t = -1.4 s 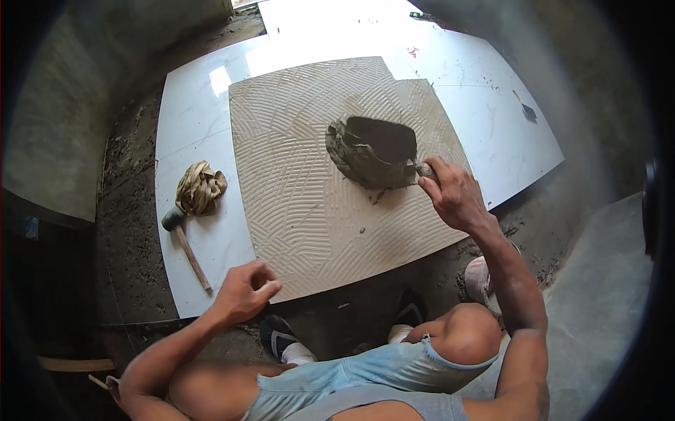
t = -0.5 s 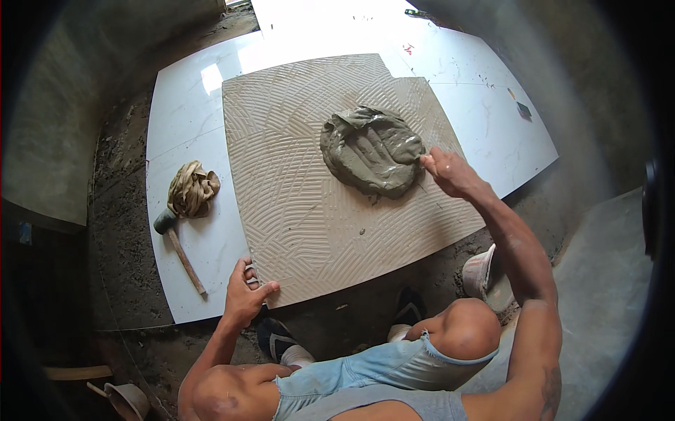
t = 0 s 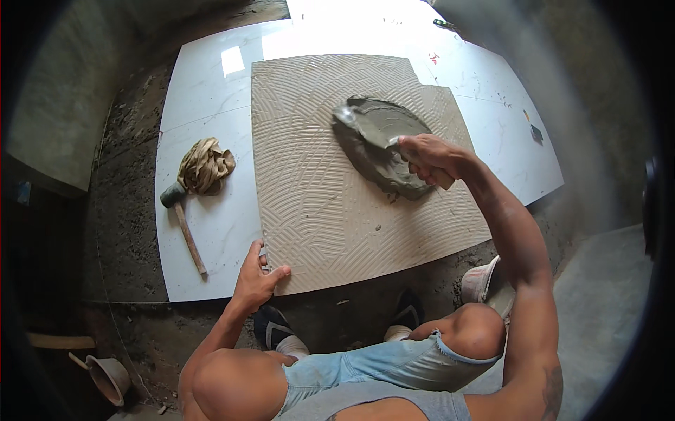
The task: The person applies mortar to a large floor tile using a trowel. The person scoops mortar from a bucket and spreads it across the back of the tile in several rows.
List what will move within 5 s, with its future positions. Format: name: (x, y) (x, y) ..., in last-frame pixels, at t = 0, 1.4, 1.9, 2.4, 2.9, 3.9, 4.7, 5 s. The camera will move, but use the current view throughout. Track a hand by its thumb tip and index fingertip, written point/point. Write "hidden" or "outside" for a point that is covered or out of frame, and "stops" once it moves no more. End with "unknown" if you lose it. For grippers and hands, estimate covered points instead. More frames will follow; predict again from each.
steel trowel with wooden handle: (378, 135) (335, 179) (295, 87) (312, 105) (291, 103) (351, 320) (331, 77) (338, 90)
left hand: (288, 265)/(273, 239) (293, 271)/(283, 249) (296, 272)/(285, 252) (298, 272)/(288, 251) (298, 274)/(290, 252) (274, 255)/(290, 254) (276, 259)/(286, 265) (272, 262)/(282, 267)
right hand: (400, 137)/(409, 157) (362, 188)/(377, 177) (308, 85)/(329, 95) (329, 112)/(348, 131) (303, 109)/(324, 124) (371, 342)/(385, 334) (353, 71)/(363, 73) (361, 79)/(386, 89)

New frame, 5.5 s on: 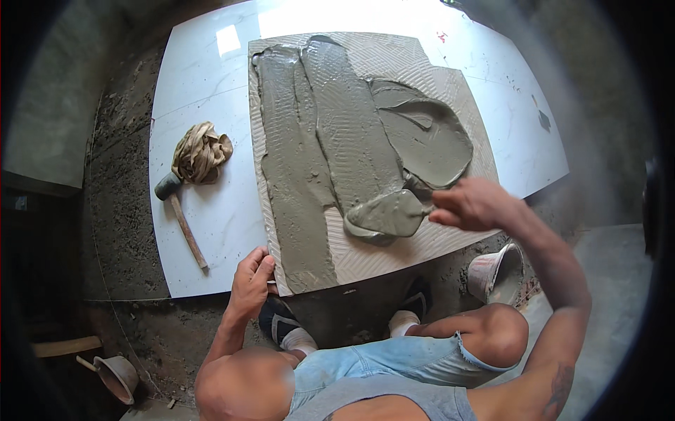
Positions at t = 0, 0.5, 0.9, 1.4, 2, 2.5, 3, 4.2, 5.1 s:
steel trowel with wooden handle: (401, 214) (391, 83) (378, 50) (438, 188) (409, 51) (445, 171) (411, 61) (455, 124) (472, 151)
left hand: (271, 253)/(280, 254) (268, 254)/(276, 257) (265, 261)/(272, 266) (259, 255)/(269, 256) (256, 260)/(264, 267) (253, 258)/(261, 259) (254, 259)/(262, 262) (251, 258)/(256, 263) (249, 253)/(253, 256)
right hand: (433, 215)/(448, 204) (412, 88)/(428, 85) (397, 42)/(417, 56) (462, 183)/(473, 175) (427, 46)/(440, 61) (468, 156)/(468, 155) (428, 62)/(437, 67) (476, 127)/(491, 129) (490, 147)/(505, 159)

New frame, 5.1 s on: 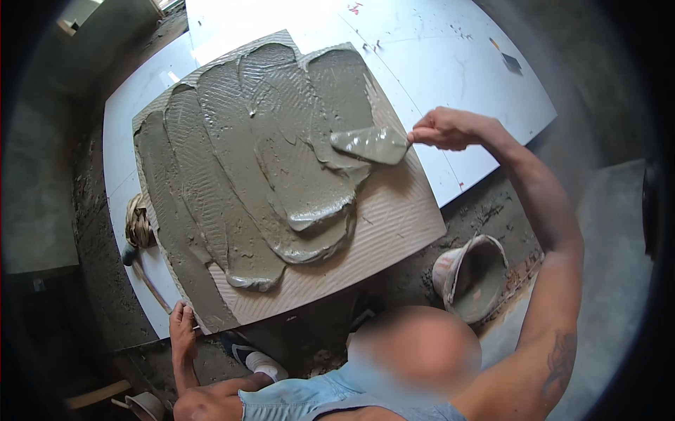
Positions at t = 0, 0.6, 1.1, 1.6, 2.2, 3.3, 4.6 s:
steel trowel with wooden handle: (382, 144) (403, 212) (378, 155) (399, 150) (360, 232) (380, 245) (375, 246)
right hand: (407, 131)/(435, 139) (427, 231)/(435, 243) (381, 176)/(410, 176) (405, 145)/(411, 174) (391, 234)/(406, 259) (391, 253)/(393, 274) (403, 273)/(425, 264)

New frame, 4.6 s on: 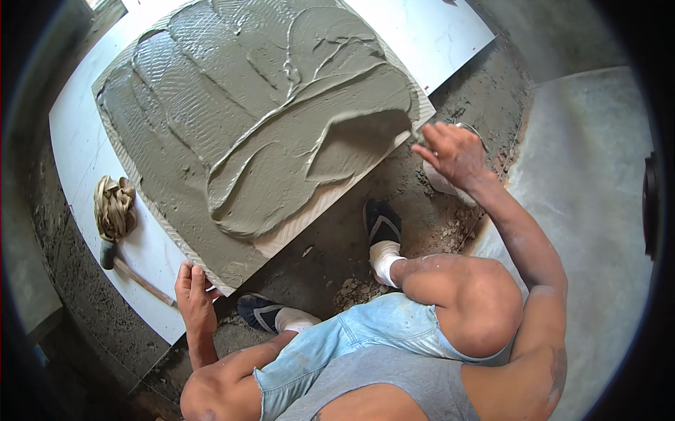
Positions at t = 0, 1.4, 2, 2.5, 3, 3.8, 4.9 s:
steel trowel with wooden handle: (380, 133) (266, 177) (206, 151) (135, 69) (201, 9) (115, 78) outside
left hand: (197, 263)/(202, 256) (204, 259)/(214, 260) (208, 255)/(219, 254) (218, 257)/(227, 261) (219, 257)/(227, 261) (222, 256)/(229, 258) (214, 271)/(220, 273)
right hand: (414, 149)/(430, 137) (292, 169)/(308, 141) (238, 142)/(247, 113) (140, 60)/(168, 45) (211, 2)/(242, 9) (116, 60)/(147, 54) outside

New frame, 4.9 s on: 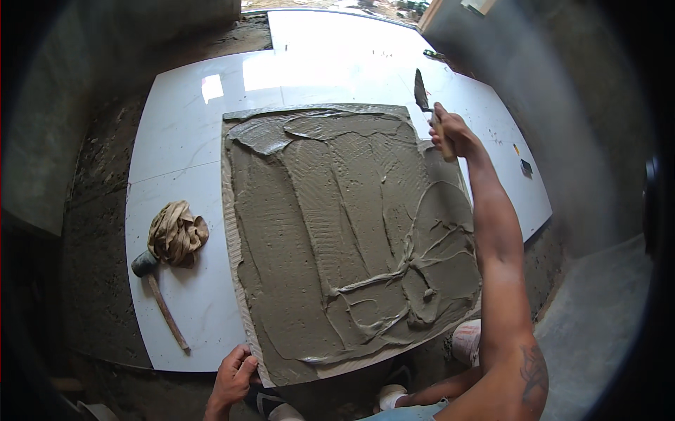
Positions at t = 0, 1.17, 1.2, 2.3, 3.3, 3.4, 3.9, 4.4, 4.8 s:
steel trowel with wooden handle: (426, 102) (255, 259) (253, 269) (307, 368) (281, 122) (279, 132) (313, 336) (351, 360) (294, 365)
left hand: (254, 354)/(257, 357) (271, 358)/(276, 346) (271, 357)/(277, 344) (264, 376)/(266, 354) (263, 367)/(274, 360) (261, 366)/(274, 359) (245, 362)/(263, 358) (268, 372)/(273, 361) (266, 378)/(264, 368)
right hand: (435, 101)/(432, 121) (277, 252)/(296, 234) (279, 266)/(298, 247) (342, 385)/(356, 368) (286, 110)/(307, 127) (294, 121)/(318, 138) (347, 345)/(371, 329) (381, 390)/(394, 377) (304, 400)/(319, 390)

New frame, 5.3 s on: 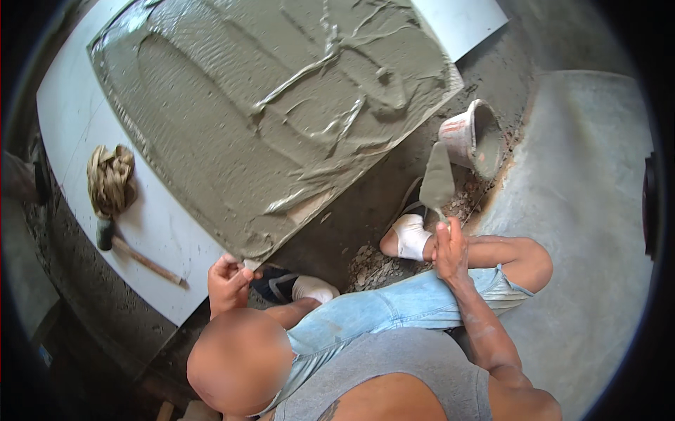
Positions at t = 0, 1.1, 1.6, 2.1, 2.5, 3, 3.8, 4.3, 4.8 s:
steel trowel with wooden handle: (438, 189) (405, 140) (465, 154) (420, 142) (406, 196) (423, 133) (344, 212) (311, 255) (331, 225)
left hand: (248, 268)/(245, 255) (230, 261)/(240, 257) (233, 259)/(238, 256) (231, 260)/(240, 250) (234, 259)/(241, 253) (234, 257)/(241, 256) (239, 257)/(246, 255) (232, 257)/(250, 257) (215, 254)/(249, 253)
right hand: (438, 222)/(439, 219) (379, 157)/(397, 152) (443, 184)/(445, 177) (431, 158)/(426, 175) (432, 217)/(425, 231) (443, 141)/(435, 162) (368, 253)/(380, 248) (342, 288)/(357, 276) (364, 259)/(374, 238)

